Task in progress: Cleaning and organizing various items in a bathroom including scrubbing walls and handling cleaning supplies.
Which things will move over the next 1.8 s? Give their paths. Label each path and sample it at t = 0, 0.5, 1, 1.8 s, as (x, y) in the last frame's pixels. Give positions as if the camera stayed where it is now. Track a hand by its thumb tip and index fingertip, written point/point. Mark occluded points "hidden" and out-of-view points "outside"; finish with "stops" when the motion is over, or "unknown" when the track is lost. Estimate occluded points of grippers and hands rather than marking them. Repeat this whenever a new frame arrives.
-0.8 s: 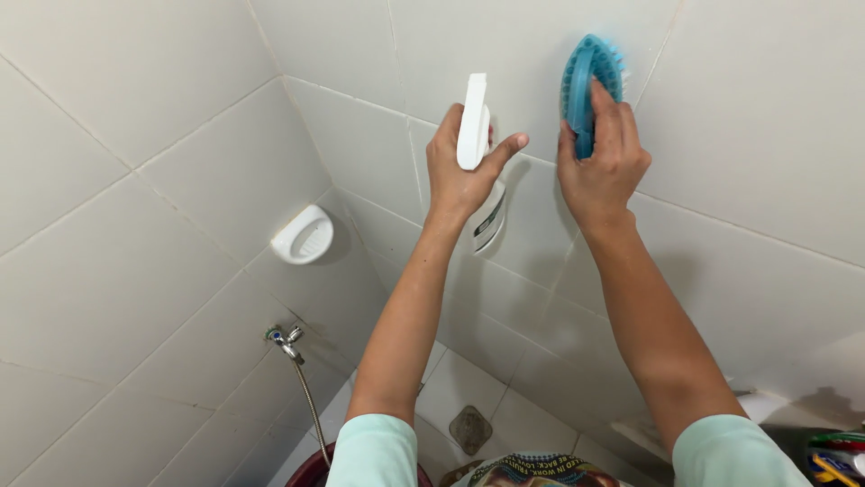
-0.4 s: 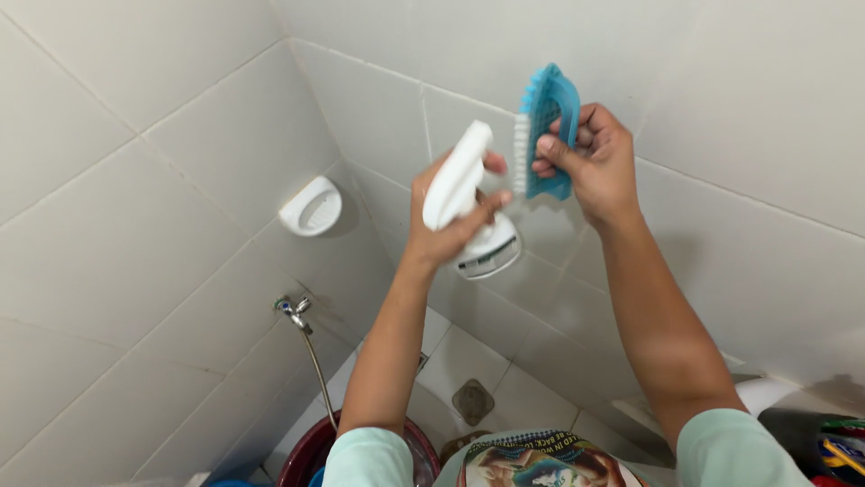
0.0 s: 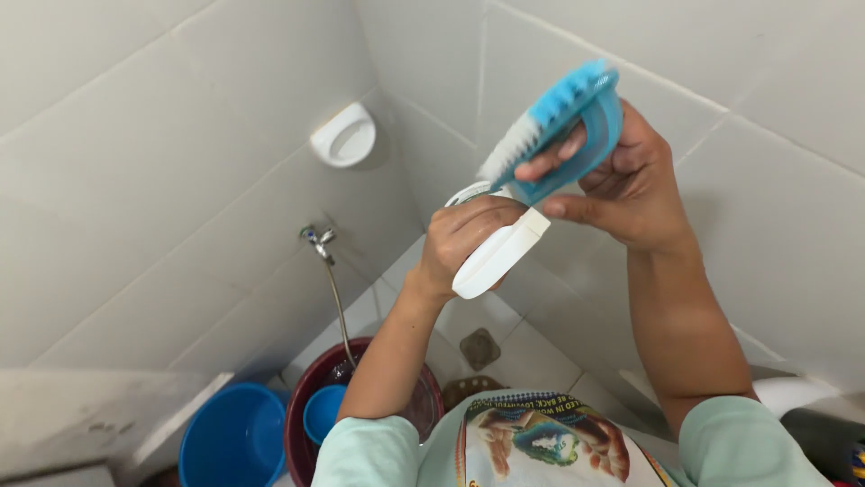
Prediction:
white spray bottle: (495, 241) (440, 306) (374, 347) (600, 112)
blue scrub brush: (557, 133) (462, 217) (370, 256) (632, 243)
left hand: (517, 235)/(519, 217) (464, 285)/(457, 276) (398, 325)/(381, 316) (664, 94)/(616, 100)
right hand: (551, 203)/(577, 148) (483, 282)/(484, 232) (406, 308)/(386, 264) (634, 239)/(640, 234)

